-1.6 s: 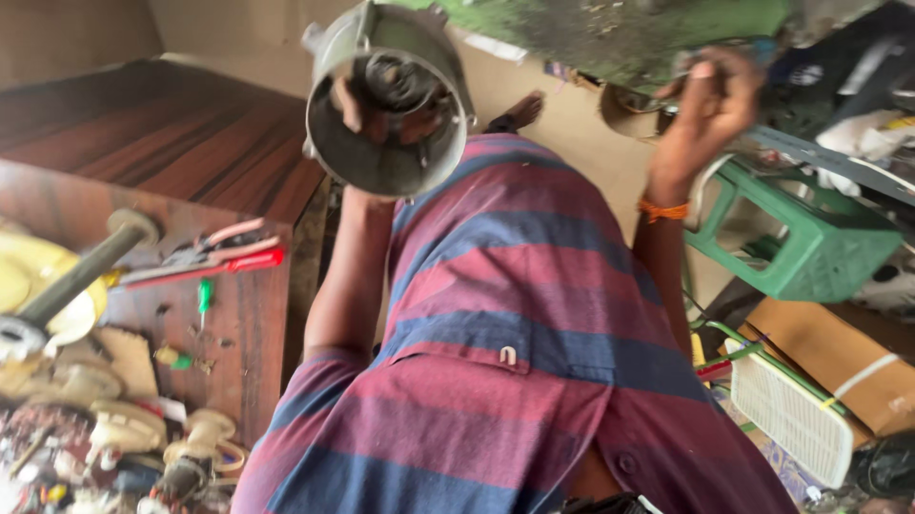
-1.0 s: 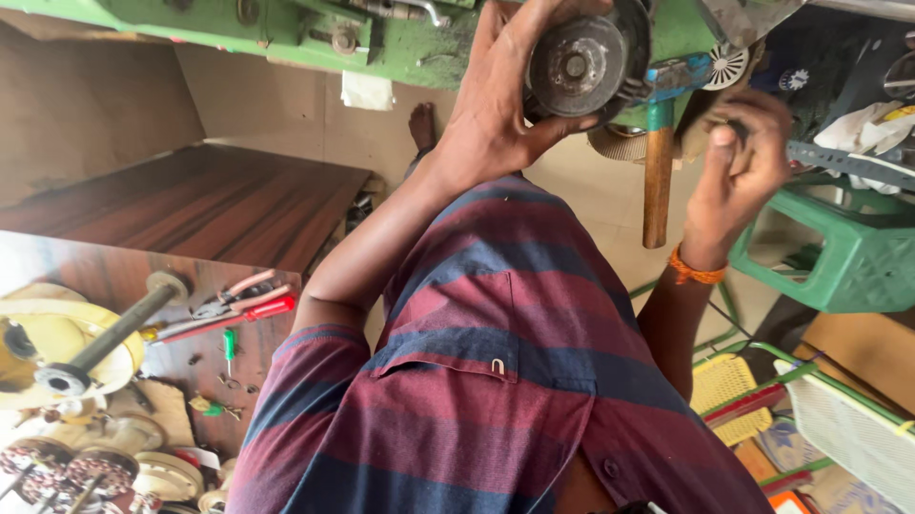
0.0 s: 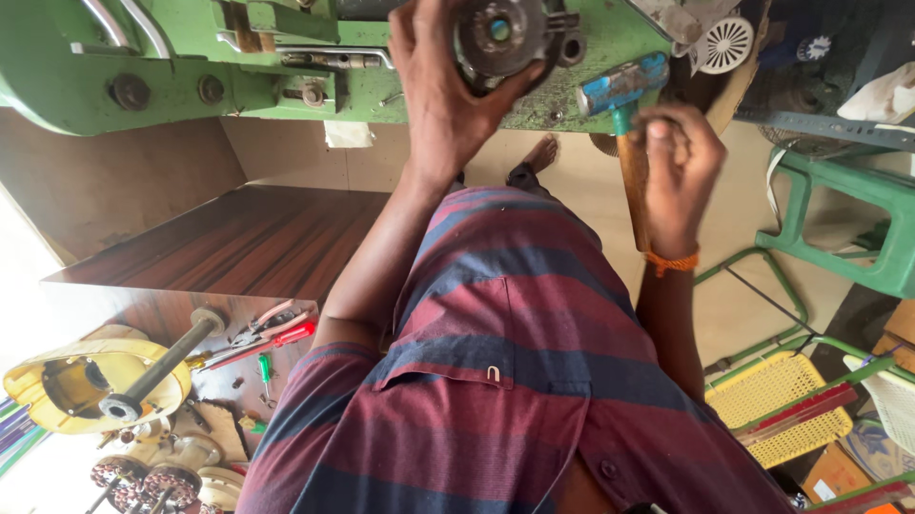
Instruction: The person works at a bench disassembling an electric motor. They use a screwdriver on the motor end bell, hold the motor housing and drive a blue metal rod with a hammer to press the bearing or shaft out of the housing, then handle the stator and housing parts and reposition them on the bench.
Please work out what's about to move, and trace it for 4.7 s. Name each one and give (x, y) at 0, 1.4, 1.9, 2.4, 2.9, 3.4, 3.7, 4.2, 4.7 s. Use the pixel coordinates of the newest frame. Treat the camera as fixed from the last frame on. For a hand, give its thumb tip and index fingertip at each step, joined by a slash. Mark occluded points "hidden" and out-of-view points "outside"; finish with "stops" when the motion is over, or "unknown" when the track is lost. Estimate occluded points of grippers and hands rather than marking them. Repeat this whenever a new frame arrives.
grey metal motor housing: (508, 36) outside outside outside (210, 488) (268, 350) (405, 238) (560, 33) (551, 13)
flanged metal rod stand: (164, 364) (164, 364) (164, 364) (204, 317) (295, 194) outside outside hidden hidden
dark tubular socket spanner: (650, 128) (272, 368) (253, 408) (243, 431) stops
short metal pin: hidden hidden hidden hidden hidden hidden hidden (644, 141) (705, 134)
left hand: (529, 70)/outside outside outside outside outside (316, 419)/outside (499, 242)/(270, 307) (587, 114)/outside (575, 84)/outside
right hand: (648, 114)/(645, 105) (317, 336)/(299, 338) (278, 363)/(255, 368) (197, 284)/(195, 270) (337, 196)/(344, 111) (620, 15)/outside (551, 38)/outside (655, 124)/(648, 115) (713, 116)/(709, 105)

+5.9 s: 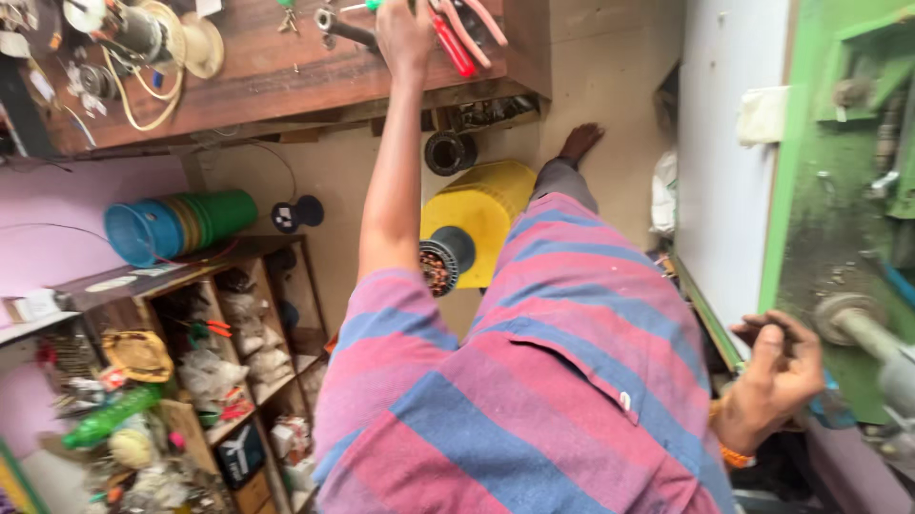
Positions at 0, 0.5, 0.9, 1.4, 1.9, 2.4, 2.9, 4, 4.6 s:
blue-headed hammer with wooden handle: (829, 407) (829, 407) (829, 407) (829, 407) (829, 407) (829, 407) (829, 407) (829, 407) (756, 397)
thin steel punch: hidden hidden hidden (632, 37) (723, 184) (728, 311) (876, 357) (692, 325) (736, 306)
short metal pin: (751, 328) (742, 306) (735, 271) (693, 107) (736, 208) (741, 325) (885, 373) hidden hidden
right hand: (765, 328)/(765, 317) (757, 307)/(758, 301) (736, 269)/(741, 272) (680, 151)/(704, 121) (732, 226)/(742, 221) (740, 336)/(768, 333) (789, 479)/(773, 439) (724, 393)/(728, 389) (736, 383)/(821, 427)

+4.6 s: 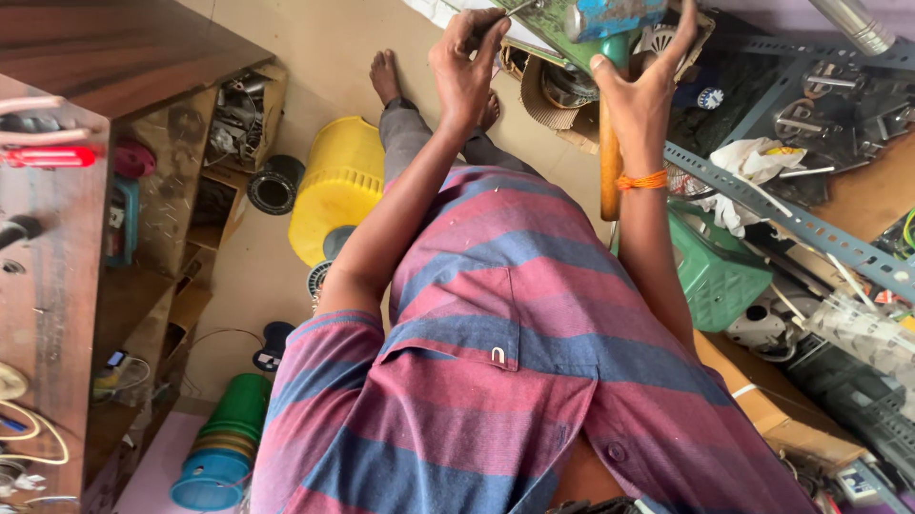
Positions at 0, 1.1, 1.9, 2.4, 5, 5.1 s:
blue-headed hammer with wooden handle: (612, 57) (598, 30) (625, 27) (628, 13) outside outside
thin steel punch: (518, 9) (538, 19) hidden hidden hidden hidden
left hand: (504, 26)/(497, 16) (534, 29)/(526, 18) (548, 19)/(539, 14) (553, 16)/(543, 12) (502, 6)/(501, 9) (478, 13)/(477, 15)
right hand: (600, 64)/(691, 4) (587, 48)/outside (615, 47)/outside (623, 30)/outside (617, 8)/outside (615, 25)/outside

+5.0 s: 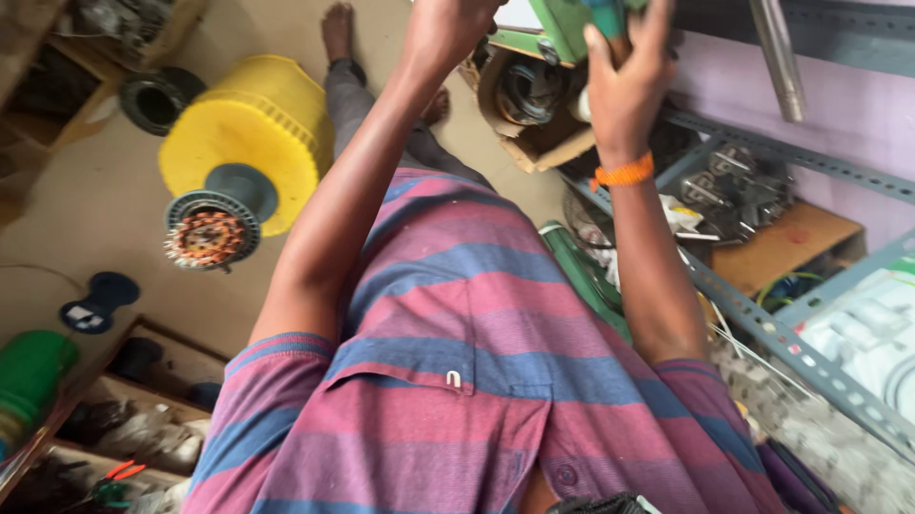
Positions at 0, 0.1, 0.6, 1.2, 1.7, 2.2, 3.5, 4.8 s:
blue-headed hammer with wooden handle: (609, 21) (595, 18) (558, 14) (556, 24) (596, 9) (596, 9) (596, 9) (531, 24)
thin steel punch: hidden hidden outside hidden (527, 27) (736, 138) outside outside
right hand: (592, 30)/outside (585, 48)/outside (551, 33)/outside (543, 29)/(599, 12) (572, 140)/(586, 78) (763, 154)/(765, 144) outside (515, 17)/outside

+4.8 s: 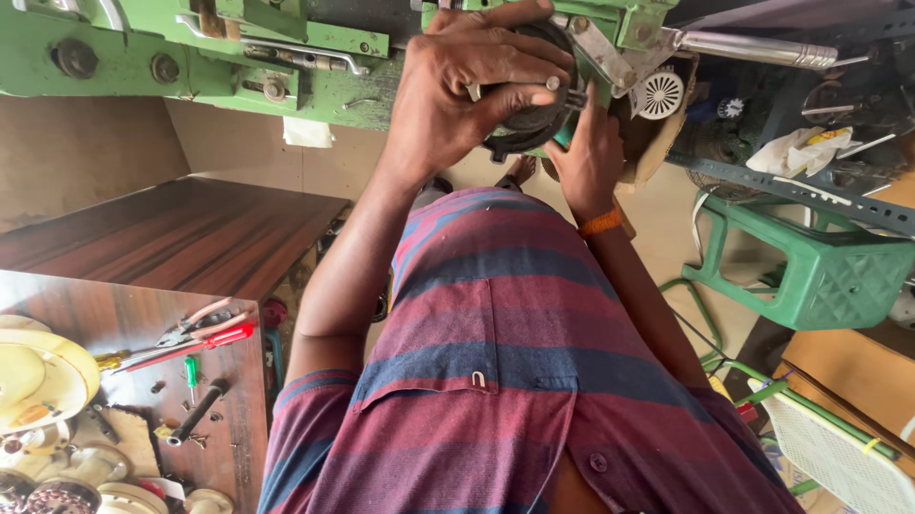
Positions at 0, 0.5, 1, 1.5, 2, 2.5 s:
grey metal motor housing: (532, 93) (529, 100) (534, 102) (529, 111) stops
blue-headed hammer with wooden handle: (563, 137) (692, 153) (721, 102) (658, 107) (803, 67) (634, 77)
thin steel punch: (552, 84) (576, 99) (588, 78) hidden hidden hidden
left hand: (554, 102)/(556, 78) (557, 101)/(567, 74) (570, 98)/(576, 65) (560, 104)/(584, 77) (559, 96)/(570, 67) (556, 93)/(563, 65)
right hand: (549, 141)/(596, 80) (658, 205)/(724, 99) (709, 147)/(863, 55) (665, 138)/(760, 58) (687, 92)/outside (650, 97)/outside

